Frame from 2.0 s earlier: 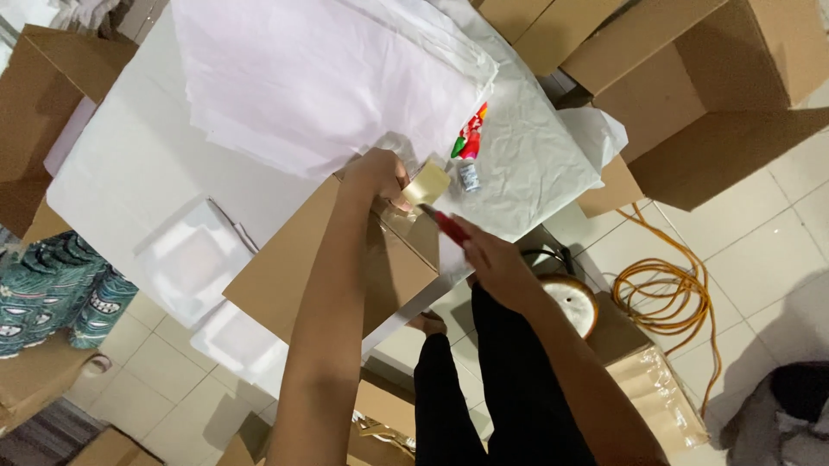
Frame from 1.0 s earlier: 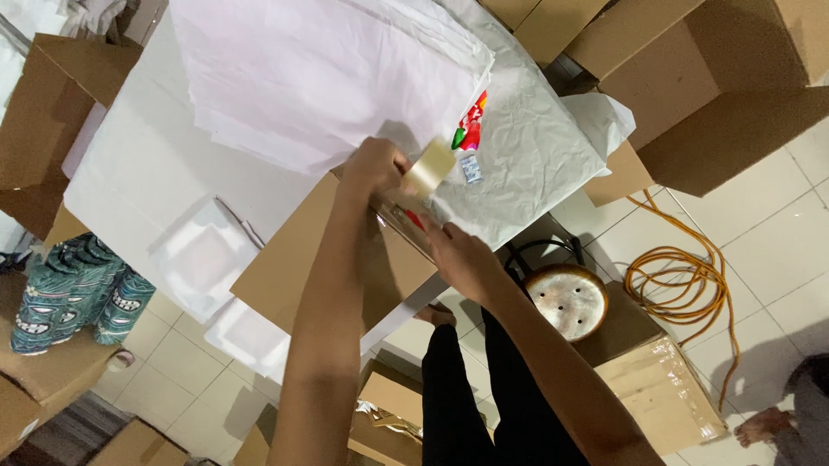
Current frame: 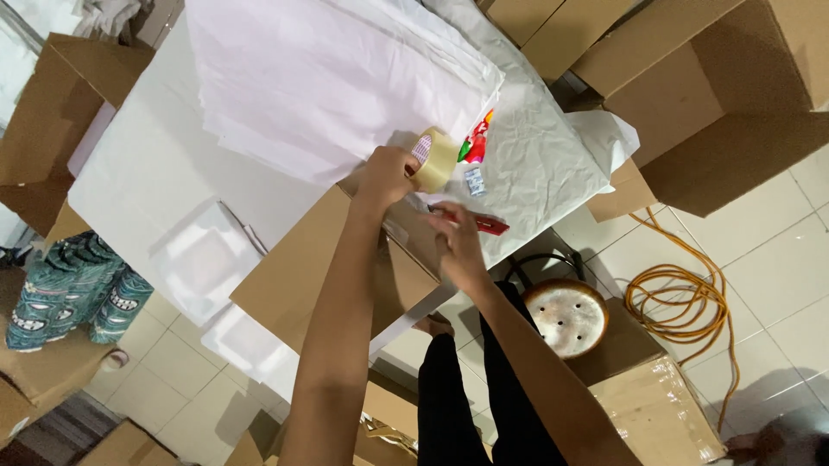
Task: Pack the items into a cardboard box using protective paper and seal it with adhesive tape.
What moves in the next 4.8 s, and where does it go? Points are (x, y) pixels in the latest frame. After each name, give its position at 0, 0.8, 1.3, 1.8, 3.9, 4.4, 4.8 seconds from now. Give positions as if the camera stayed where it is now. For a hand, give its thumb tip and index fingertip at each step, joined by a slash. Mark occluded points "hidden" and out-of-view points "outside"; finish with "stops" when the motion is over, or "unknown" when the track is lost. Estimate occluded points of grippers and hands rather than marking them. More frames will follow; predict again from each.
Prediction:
taped cardboard box: (334, 268) (334, 268) (334, 268) (333, 280) (409, 237) outside outside
roll of clear packing tape: (434, 159) (522, 188) (536, 178) (530, 178) (536, 185) stops
left hand: (419, 188)/(419, 175) (467, 192)/(478, 167) (504, 259)/(486, 234) (293, 343)/(254, 348) unknown
right hand: (442, 236)/(423, 218) (493, 192)/(508, 177) (502, 180)/(505, 191) (505, 219)/(512, 166) (542, 132)/(518, 144) outside/(786, 33) outside

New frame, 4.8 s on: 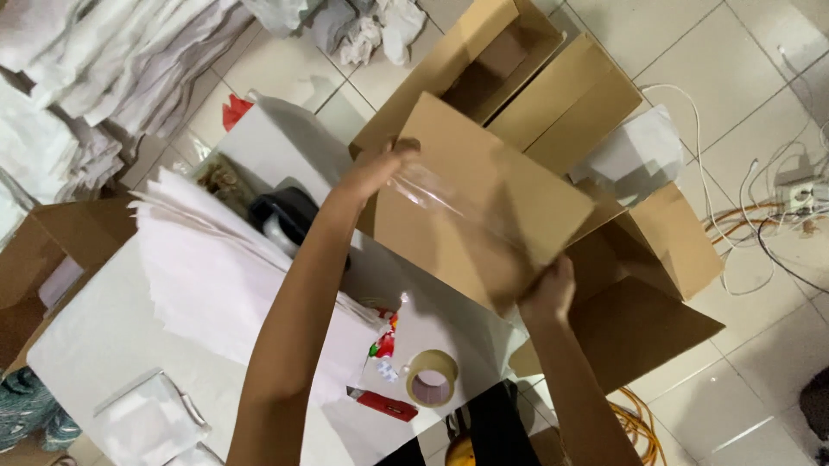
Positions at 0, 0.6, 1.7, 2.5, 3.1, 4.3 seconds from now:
taped cardboard box: (474, 205) (451, 177) (443, 187) stops
stack of white wrapping paper: (227, 291) (227, 291) (235, 286) (217, 342) (122, 382) (155, 372)
left hand: (423, 148)/(403, 140) (432, 136)/(420, 141) (299, 404)/(288, 390) (256, 436)/(285, 414) outside/(134, 449) (138, 450)/(120, 456)
right hand: (562, 243)/(539, 234) (515, 202)/(502, 199) (361, 261)/(369, 243) (231, 433)/(248, 426) (182, 460)/(198, 454) (195, 458)/(202, 431)

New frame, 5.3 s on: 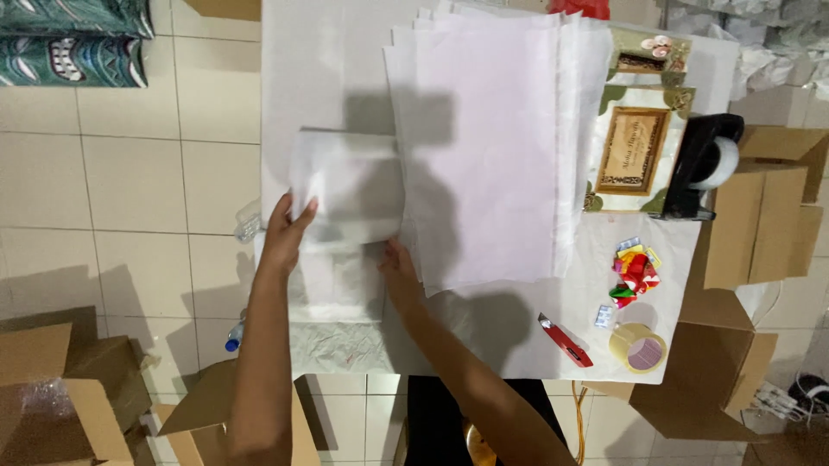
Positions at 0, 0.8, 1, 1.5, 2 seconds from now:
paper-wrapped picture frame: (347, 188) (326, 257) (326, 260) (320, 272) (321, 277)
left hand: (311, 202)/(301, 194) (280, 268)/(276, 268) (281, 268)/(260, 269) (276, 283)/(258, 281) (272, 293)/(253, 290)
right hand: (383, 264)/(393, 240) (384, 280)/(392, 267) (385, 283)/(393, 270) (378, 312)/(387, 295) (378, 308)/(389, 283)

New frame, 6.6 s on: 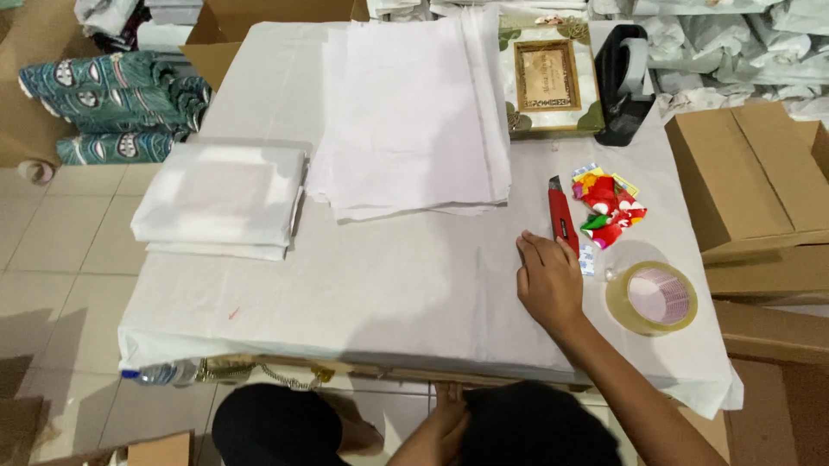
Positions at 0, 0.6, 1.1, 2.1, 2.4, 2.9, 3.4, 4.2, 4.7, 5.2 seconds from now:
stack of white wrapping paper: (414, 114) (414, 114) (417, 120) (414, 143) (418, 167) (422, 167) (419, 178) stops
white picture frame with green corners: (548, 78) (548, 78) (548, 78) (548, 78) (548, 78) (548, 78) (548, 78) (561, 80) (553, 63) (407, 189)
left hand: (479, 411)/(470, 433) (445, 215)/(449, 195) (438, 221)/(448, 210) (356, 199)/(330, 189) (355, 221)/(329, 210) (451, 226)/(435, 200) (473, 233)/(457, 206) (471, 233)/(457, 204) (469, 238)/(458, 212) (458, 275)/(454, 240)
right hand: (528, 265)/(518, 242) (513, 185)/(515, 184) (513, 183)/(516, 178) (512, 192)/(521, 174) (512, 209)/(515, 215) (520, 190)/(530, 201) (537, 143)/(550, 147) (554, 119)/(550, 130) (559, 134)/(563, 131) (470, 193)/(459, 181)

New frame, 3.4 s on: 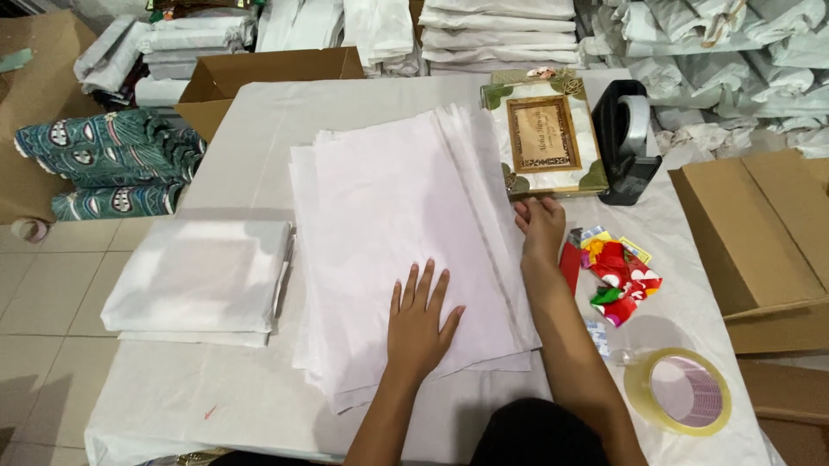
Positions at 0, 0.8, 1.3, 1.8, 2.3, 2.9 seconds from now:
white picture frame with green corners: (543, 136) (551, 139) (541, 123) (395, 257) (392, 258) (387, 234)
left hand: (465, 306)/(448, 274) (463, 306)/(448, 273) (461, 312)/(449, 280) (451, 355)/(445, 315) (418, 341)/(422, 333) (326, 276)/(301, 253)
right hand: (531, 198)/(545, 199) (546, 177)/(543, 187) (552, 193)/(557, 190) (462, 258)/(450, 243) (450, 261)/(447, 247) (462, 249)/(459, 234)

